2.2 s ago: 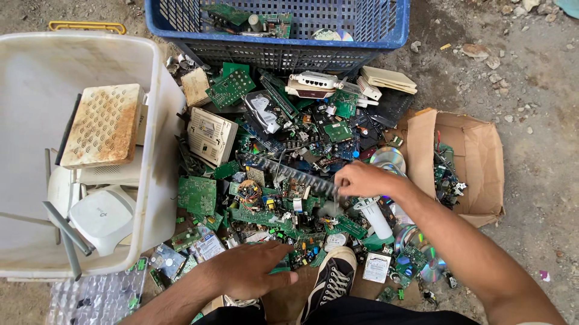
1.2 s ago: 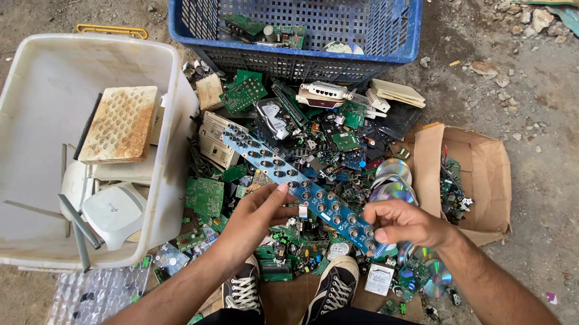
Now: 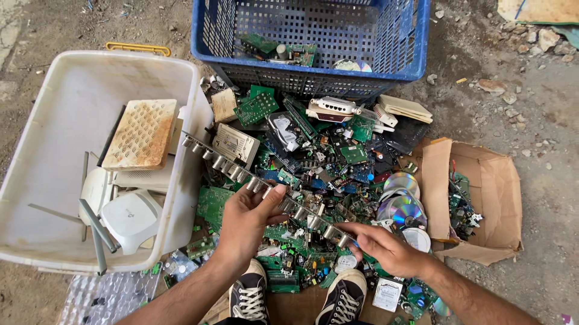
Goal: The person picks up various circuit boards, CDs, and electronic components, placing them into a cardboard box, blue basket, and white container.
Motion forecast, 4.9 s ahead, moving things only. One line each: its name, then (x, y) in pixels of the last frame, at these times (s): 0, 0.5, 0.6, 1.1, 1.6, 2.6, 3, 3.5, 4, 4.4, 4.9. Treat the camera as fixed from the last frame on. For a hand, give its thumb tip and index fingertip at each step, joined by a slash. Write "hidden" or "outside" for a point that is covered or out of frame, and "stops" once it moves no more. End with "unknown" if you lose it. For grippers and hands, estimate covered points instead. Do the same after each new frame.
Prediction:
long narrow blue circuit board: (270, 190) (260, 182) (263, 162) (289, 48) (257, 50) hidden hidden hidden hidden hidden hidden
small brown circuit board with white connector: hidden hidden hidden hidden (311, 203) (311, 203) (311, 202) (320, 203) (329, 244) (346, 282) (350, 296)
left hand: (283, 188)/(278, 191) (257, 182)/(261, 183) (252, 181)/(256, 171) (290, 242)/(294, 239) (292, 253)/(296, 253) (290, 288)/(291, 265) (300, 288)/(300, 266) (306, 266)/(297, 220) (334, 284)/(329, 223) outside/(355, 261) outside/(315, 272)
right hand: (358, 239)/(335, 226) (353, 220)/(326, 219) (351, 199)/(323, 207) (329, 67)/(319, 78) (294, 49)/(303, 53) (325, 223)/(326, 223) (317, 199)/(326, 206) (327, 203)/(327, 203) (348, 241)/(336, 215) (368, 314)/(366, 247) outside/(362, 273)

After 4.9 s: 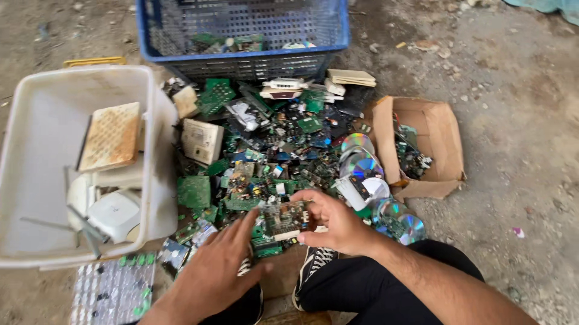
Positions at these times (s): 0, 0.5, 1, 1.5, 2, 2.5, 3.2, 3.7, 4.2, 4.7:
small brown circuit board with white connector: (288, 220) (404, 140) (419, 159) hidden hidden hidden hidden hidden hidden hidden
large green circuit board with capacitors: (249, 202) (249, 202) (249, 202) (249, 202) (249, 202) (263, 201) (250, 198) (290, 197) (284, 198) (278, 176)
left hand: (271, 264)/(255, 206) (250, 269)/(249, 233) (246, 270)/(243, 241) (253, 236)/(251, 220) (251, 251)/(248, 229) (249, 254)/(245, 232) (240, 249)/(243, 227) (236, 252)/(240, 229) (277, 225)/(287, 239) (276, 221)/(278, 201)
right hand: (299, 237)/(292, 200) (405, 153)/(409, 135) (431, 167)/(443, 155) (398, 168)/(394, 164) (312, 213)/(307, 201) (293, 187)/(292, 182) (277, 184)/(274, 186) (301, 183)/(285, 173) (337, 194)/(351, 193) (341, 213)/(356, 224)

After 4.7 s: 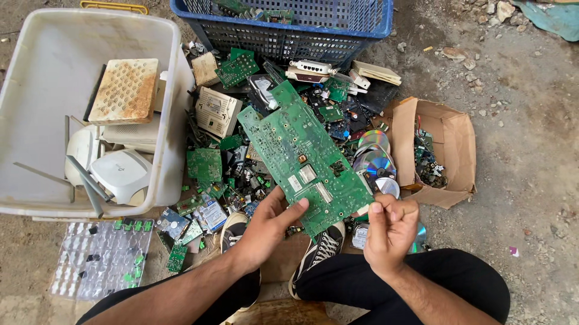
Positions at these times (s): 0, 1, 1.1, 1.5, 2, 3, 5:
large green circuit board with capacitors: (305, 160) (315, 187) (314, 203) (301, 223) (312, 171) (289, 167) (253, 8)
left hand: (308, 205)/(308, 184) (283, 239)/(303, 198) (279, 248)/(304, 209) (267, 256)/(291, 215) (212, 151)/(258, 160) (230, 147)/(225, 170) unknown
right hand: (377, 207)/(393, 220) (394, 164)/(362, 162) (393, 169)/(363, 171) (371, 184)/(361, 197) (393, 172)/(379, 171) (367, 185)/(353, 183) (294, 132)/(286, 131)

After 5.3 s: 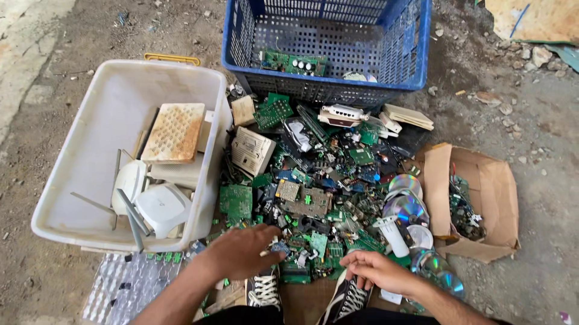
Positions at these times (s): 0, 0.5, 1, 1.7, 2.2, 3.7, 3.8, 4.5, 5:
dusty brown-green circuit board: (308, 201) (308, 201) (303, 206) (331, 240) (351, 244) (337, 210) (336, 175) (294, 52) hidden
left hand: (286, 253)/(279, 237) (284, 250)/(277, 232) (285, 249)/(279, 230) (290, 260)/(284, 212) (303, 267)/(329, 200) (310, 235)/(285, 208) (318, 238)/(297, 198) (307, 254)/(307, 242) (300, 274)/(302, 258)
right hand: (350, 264)/(339, 265) (333, 204)/(334, 196) (319, 204)/(324, 207) (369, 235)/(369, 235) (401, 243)/(403, 245) (372, 217)/(369, 217) (370, 185)/(366, 182) (314, 60)/(315, 59) (322, 103)/(322, 94)

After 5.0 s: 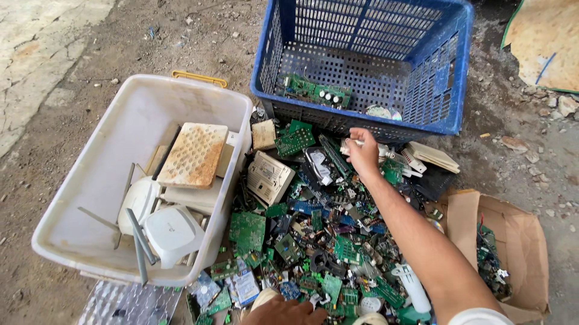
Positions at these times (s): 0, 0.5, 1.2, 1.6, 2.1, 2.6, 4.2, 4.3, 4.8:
beige router with label and vents: (270, 178) (270, 178) (269, 183) (318, 227) outside (377, 317) (127, 217) stops
left hand: outside/(320, 320) outside/(322, 321) outside/(313, 310) outside/(300, 301) outside/(336, 286) outside/(356, 324) outside outside outside
right hand: (349, 143)/(349, 133) (308, 206)/(295, 198) (285, 190)/(271, 185) (342, 236)/(339, 222) outside/(404, 312) outside/(414, 307) (178, 273)/(171, 263) (211, 281)/(204, 277) (312, 297)/(309, 295)

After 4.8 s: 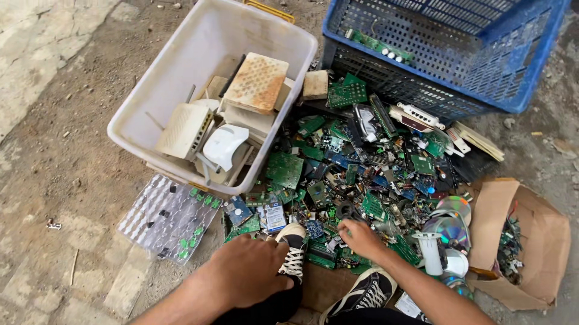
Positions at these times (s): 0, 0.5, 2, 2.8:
square green circuit board: (284, 169) (284, 169) (408, 242) (426, 235)
left hand: (295, 284)/(275, 262) (318, 292)/(300, 265) (367, 258)/(342, 246) (414, 228)/(406, 243)
right hand: (342, 233)/(338, 231) (315, 180)/(299, 170) (449, 249)/(431, 247) (460, 262)/(438, 260)

